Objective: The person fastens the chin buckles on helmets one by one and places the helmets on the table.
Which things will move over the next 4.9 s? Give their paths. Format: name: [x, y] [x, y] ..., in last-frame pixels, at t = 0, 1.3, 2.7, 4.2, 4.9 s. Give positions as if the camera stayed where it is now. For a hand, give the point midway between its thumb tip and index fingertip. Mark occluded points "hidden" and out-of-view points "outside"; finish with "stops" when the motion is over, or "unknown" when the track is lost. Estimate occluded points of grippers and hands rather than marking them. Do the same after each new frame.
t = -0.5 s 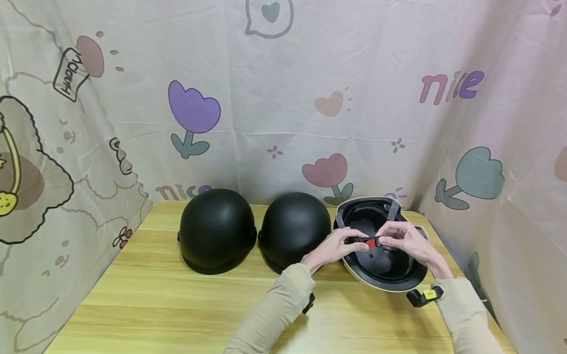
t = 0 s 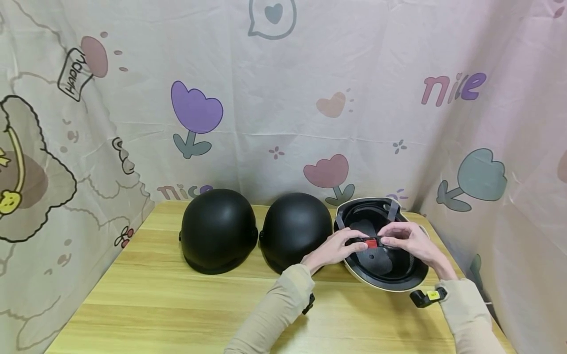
left hand: [365, 246] [366, 251] [349, 226] [342, 224] [344, 224]
right hand: [379, 240] [405, 234] [413, 241] [411, 244] [413, 246]

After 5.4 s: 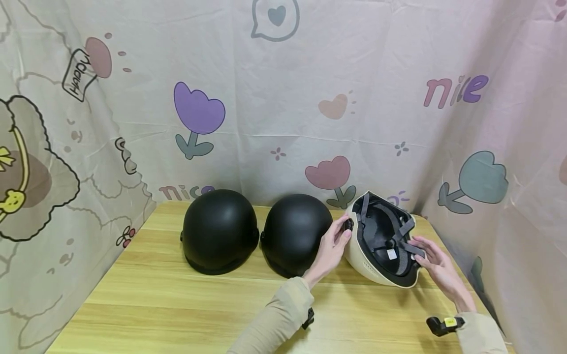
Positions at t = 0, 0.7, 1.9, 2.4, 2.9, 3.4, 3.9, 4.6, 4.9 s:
left hand: [346, 225] [348, 224] [356, 228] [361, 231] [363, 231] unknown
right hand: [412, 248] [409, 250] [404, 254] [404, 256] [404, 256] [403, 248] [399, 235] [392, 229] [388, 228]

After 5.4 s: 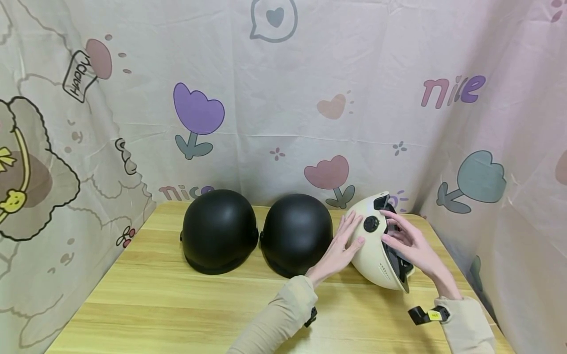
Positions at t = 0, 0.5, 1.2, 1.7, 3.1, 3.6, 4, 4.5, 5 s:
left hand: [360, 228] [357, 227] [351, 225] [348, 225] [349, 225] [350, 222] [350, 222] [352, 224] [355, 225]
right hand: [380, 225] [375, 225] [378, 225] [381, 223] [393, 219] [395, 218] [397, 217] [400, 218] [406, 218]

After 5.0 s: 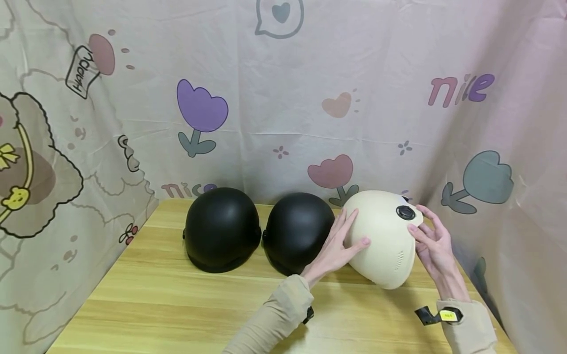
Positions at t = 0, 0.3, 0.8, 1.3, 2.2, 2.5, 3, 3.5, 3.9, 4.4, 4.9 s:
cream helmet: [380, 238] [382, 237] [386, 238] [390, 240] [393, 240] stops
left hand: [360, 225] [364, 227] [367, 229] [369, 232] [368, 234] [358, 234] [358, 248] [364, 261] [361, 259] stops
right hand: [412, 219] [415, 220] [422, 221] [423, 220] [421, 217] [425, 217] [434, 221] [436, 222] [436, 222] [436, 226] [434, 233]

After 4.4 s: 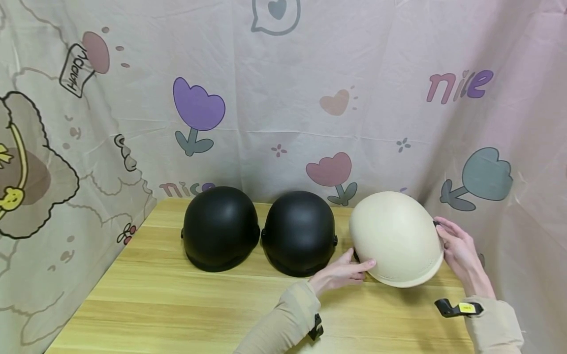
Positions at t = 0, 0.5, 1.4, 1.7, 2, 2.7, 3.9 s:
cream helmet: [396, 239] [396, 240] [393, 243] [390, 242] [387, 242] stops
right hand: [435, 224] [433, 231] [430, 240] [427, 240] [425, 241] [422, 240] [420, 239]

